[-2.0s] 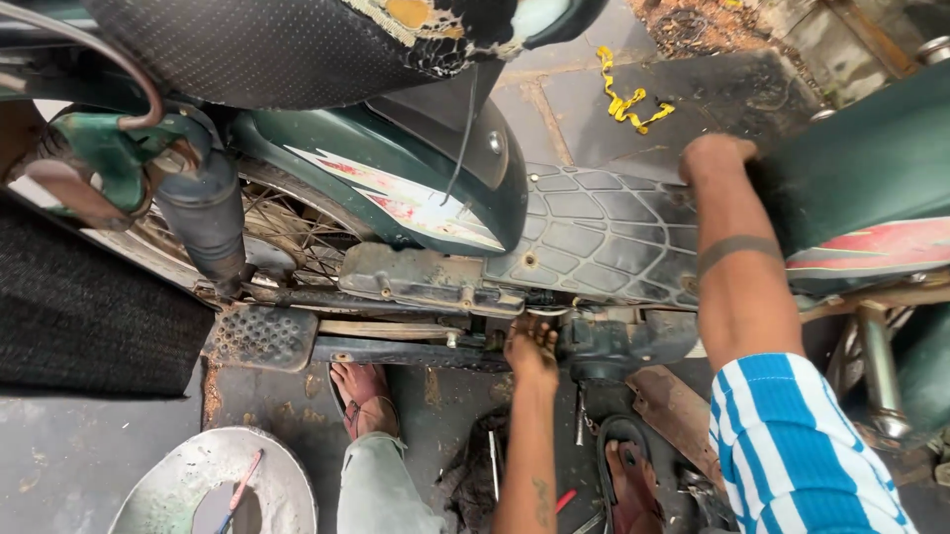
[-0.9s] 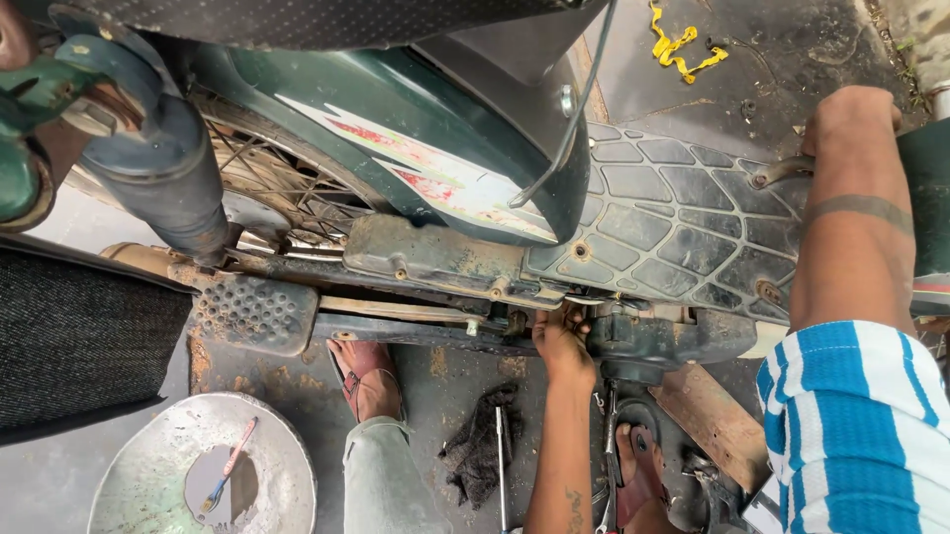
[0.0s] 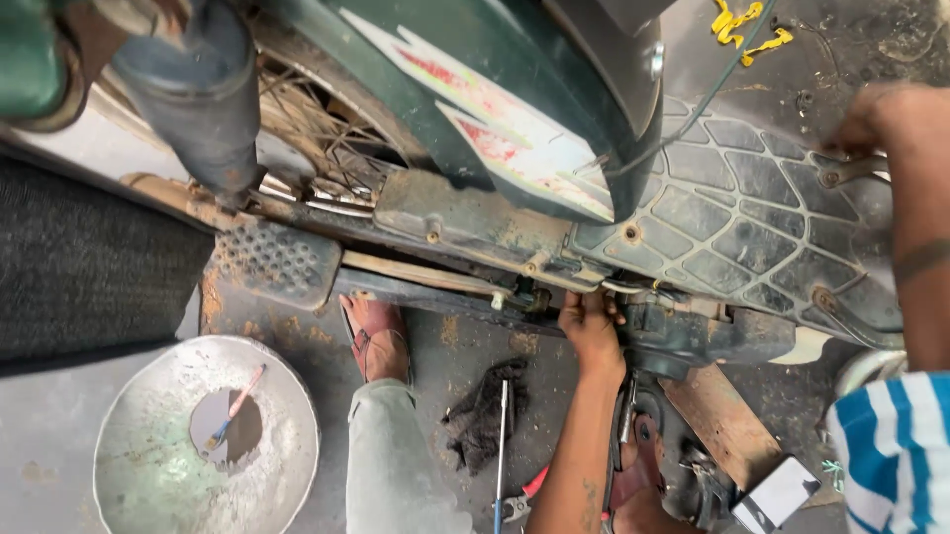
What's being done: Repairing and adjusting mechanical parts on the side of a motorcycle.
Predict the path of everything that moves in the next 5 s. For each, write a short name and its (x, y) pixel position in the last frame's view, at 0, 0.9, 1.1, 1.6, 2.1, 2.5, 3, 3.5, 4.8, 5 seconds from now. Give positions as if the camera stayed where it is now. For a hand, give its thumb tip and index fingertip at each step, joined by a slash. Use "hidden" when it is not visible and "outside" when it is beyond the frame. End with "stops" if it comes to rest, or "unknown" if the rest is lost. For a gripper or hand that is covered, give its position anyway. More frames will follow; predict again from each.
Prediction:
left hand: (594, 280)/(600, 286) (632, 379)/(634, 381) (626, 376)/(629, 384) (623, 377)/(629, 385) (630, 367)/(633, 372) (651, 381)/(646, 377) (654, 363)/(649, 363) (629, 361)/(617, 345) (587, 290)/(594, 267) (586, 291)/(592, 267)
right hand: (872, 32)/(892, 36) (622, 311)/(613, 283) (615, 307)/(619, 293) (620, 298)/(627, 294) (620, 311)/(623, 301) (626, 288)/(626, 280) (609, 285)/(618, 272) (611, 289)/(625, 274) (622, 301)/(614, 280) (616, 301)/(611, 282)

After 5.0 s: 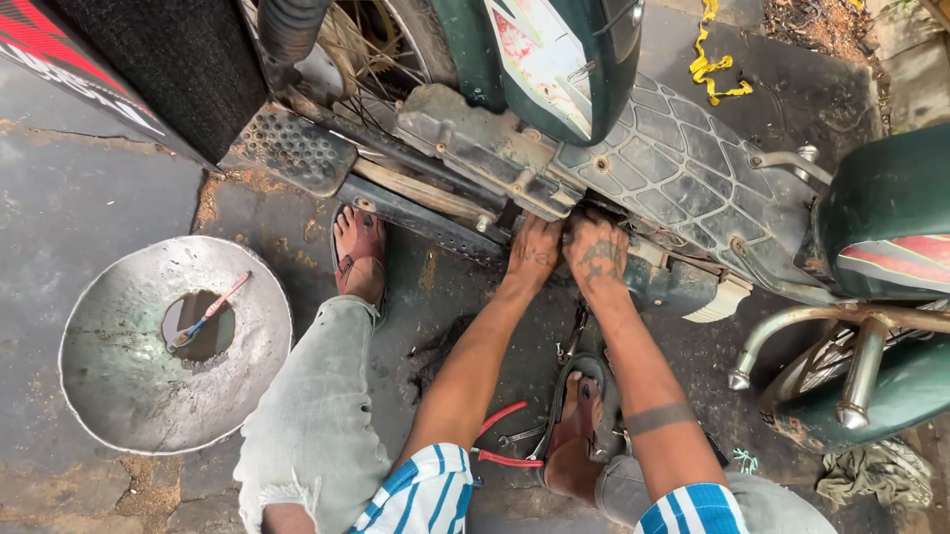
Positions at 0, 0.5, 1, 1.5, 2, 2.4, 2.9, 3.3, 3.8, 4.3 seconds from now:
left hand: (552, 231)/(561, 211) (547, 228)/(556, 211) (546, 234)/(557, 211) (542, 251)/(544, 239) (552, 247)/(563, 230) (552, 240)/(562, 222) (547, 253)/(555, 235) (541, 255)/(545, 241) (559, 245)/(570, 224) (551, 231)/(556, 218)
right hand: (575, 240)/(574, 225) (575, 236)/(573, 220) (567, 240)/(568, 222) (579, 257)/(572, 240) (577, 260)/(573, 241) (577, 248)/(572, 225) (565, 253)/(568, 234) (595, 263)/(591, 236) (587, 258)/(582, 243) (571, 242)/(572, 223)

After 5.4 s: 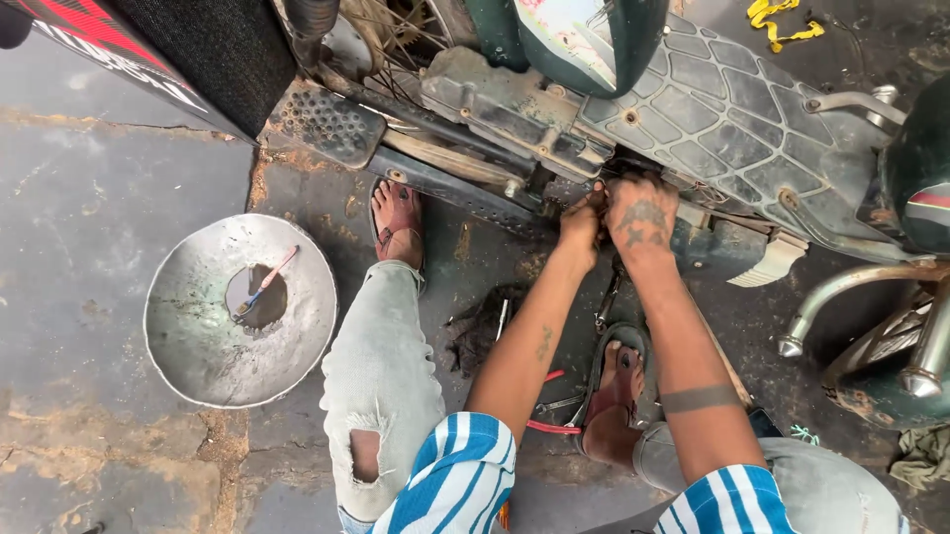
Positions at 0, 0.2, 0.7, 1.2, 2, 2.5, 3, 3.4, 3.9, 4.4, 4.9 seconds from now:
black greasy rag: (478, 329) (478, 329) (478, 329) (500, 331) (566, 345) (602, 211) (589, 216) (572, 198) (553, 194) (569, 196) (579, 212)
left hand: (599, 187)/(610, 198) (604, 189)/(613, 185) (569, 220)/(571, 218) (495, 338)/(491, 328) (544, 278)/(530, 267) (597, 202)/(578, 179) (589, 204)/(582, 174) (580, 184)/(560, 188) (567, 173)/(565, 163) (578, 194)/(578, 190) (564, 221)/(575, 209)
right hand: (618, 200)/(616, 200) (614, 194)/(610, 189) (610, 200)/(610, 188) (532, 346)/(537, 334) (549, 323)/(555, 315) (611, 275)/(617, 264) (586, 270)/(594, 263) (589, 260)/(595, 252) (597, 257)/(601, 247) stops

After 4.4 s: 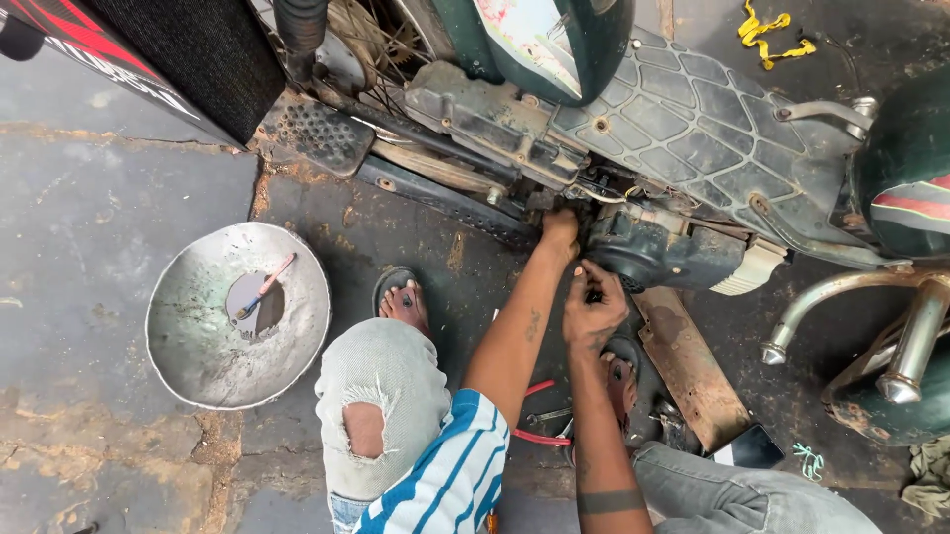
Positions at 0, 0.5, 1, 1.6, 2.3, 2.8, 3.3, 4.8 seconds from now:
black greasy rag: (558, 208) (554, 216) (543, 362) (495, 290) hidden hidden hidden hidden
left hand: (574, 207)/(574, 203) (554, 232)/(565, 221) (505, 298)/(526, 292) (485, 284)/(504, 286) (631, 224)/(619, 182) (747, 101)/(783, 101) (731, 144)/(748, 150) (723, 130)/(732, 133)
right hand: (581, 268)/(586, 258) (578, 270)/(583, 258) (502, 323)/(511, 310) (490, 330)/(498, 334) (525, 320)/(549, 296) outside outside outside

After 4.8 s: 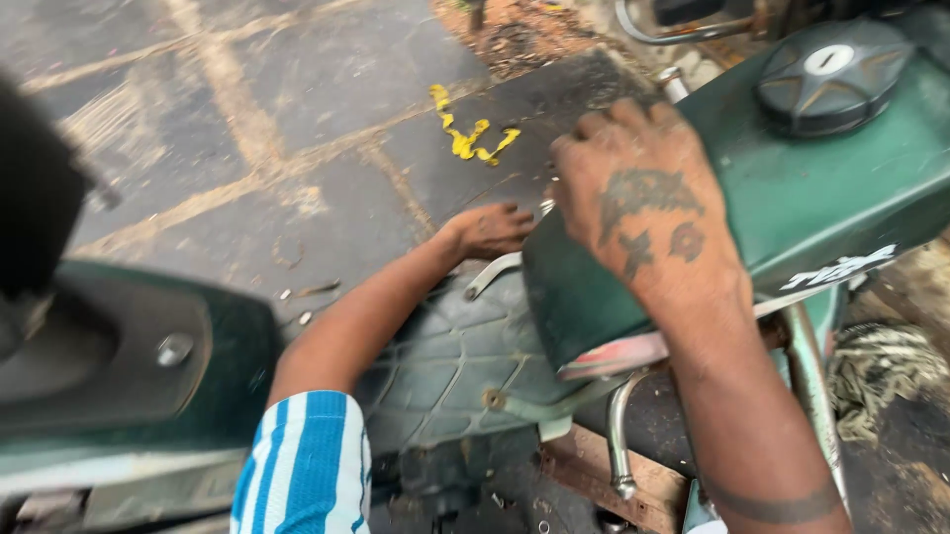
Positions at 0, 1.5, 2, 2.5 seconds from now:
left hand: (512, 251)/(521, 247) outside outside outside

